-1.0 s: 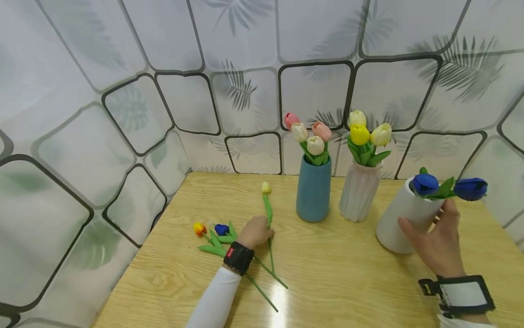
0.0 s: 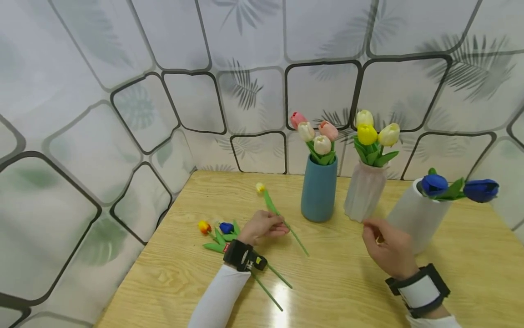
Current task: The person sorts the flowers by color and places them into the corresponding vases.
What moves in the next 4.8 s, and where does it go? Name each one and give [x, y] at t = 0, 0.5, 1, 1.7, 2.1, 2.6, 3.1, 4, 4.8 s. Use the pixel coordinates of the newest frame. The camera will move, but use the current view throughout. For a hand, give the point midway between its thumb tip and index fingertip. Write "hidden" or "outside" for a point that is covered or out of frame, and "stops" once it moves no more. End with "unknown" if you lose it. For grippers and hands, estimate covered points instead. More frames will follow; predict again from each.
pale yellow tulip: [276, 210] [278, 211] [278, 204] [279, 215] [308, 226] [330, 202] [361, 164] [385, 138] [370, 143]
left hand: [285, 220] [290, 213] [297, 211] [314, 213] [331, 205] [353, 177] [368, 163] [374, 163] [370, 181]
right hand: [366, 226] [366, 221] [373, 213] [373, 206] [368, 201] [364, 201] stops

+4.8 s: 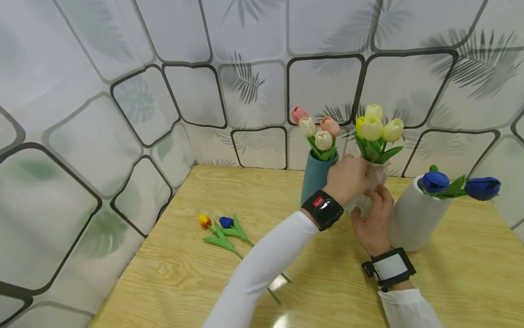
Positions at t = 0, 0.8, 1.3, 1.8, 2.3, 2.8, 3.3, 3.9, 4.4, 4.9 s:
blue tulip: [245, 238] [245, 238] [247, 240] [256, 227] [267, 227] [271, 227] [279, 222] [279, 218] [293, 221] [315, 233]
left hand: [371, 178] [264, 218] [256, 243] [259, 239] [268, 239] [275, 240] [288, 233] [297, 229] [315, 229] [335, 224]
right hand: [361, 201] [363, 202] [363, 204] [364, 205] [364, 204] [366, 206] [376, 218] [397, 228] [423, 225] [434, 223]

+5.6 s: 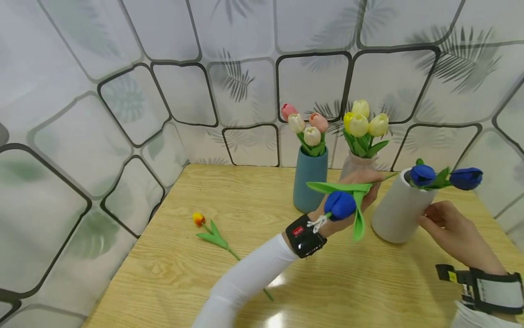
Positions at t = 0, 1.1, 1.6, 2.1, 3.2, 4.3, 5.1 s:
blue tulip: [353, 193] [433, 165] [438, 163] stops
orange-yellow tulip: [226, 247] [226, 247] [226, 247] [226, 247] [226, 236] [251, 219] [245, 206]
left hand: [380, 185] [402, 185] [353, 204] [254, 215] [241, 235] [258, 230] [268, 213]
right hand: [419, 215] [419, 213] [419, 212] [420, 213] [417, 214] [372, 221] [357, 218]

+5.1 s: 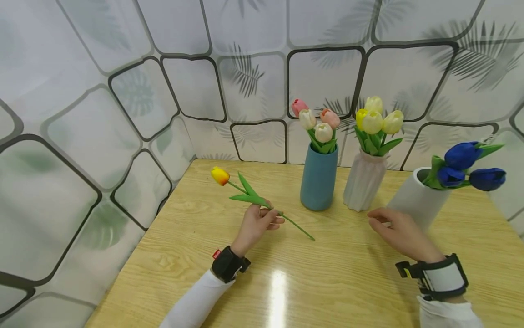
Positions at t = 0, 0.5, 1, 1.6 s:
orange-yellow tulip: [260, 202] [276, 223] [298, 239] hidden
left hand: [276, 210] [294, 218] [320, 209] unknown
right hand: [366, 217] [365, 211] [373, 187] unknown

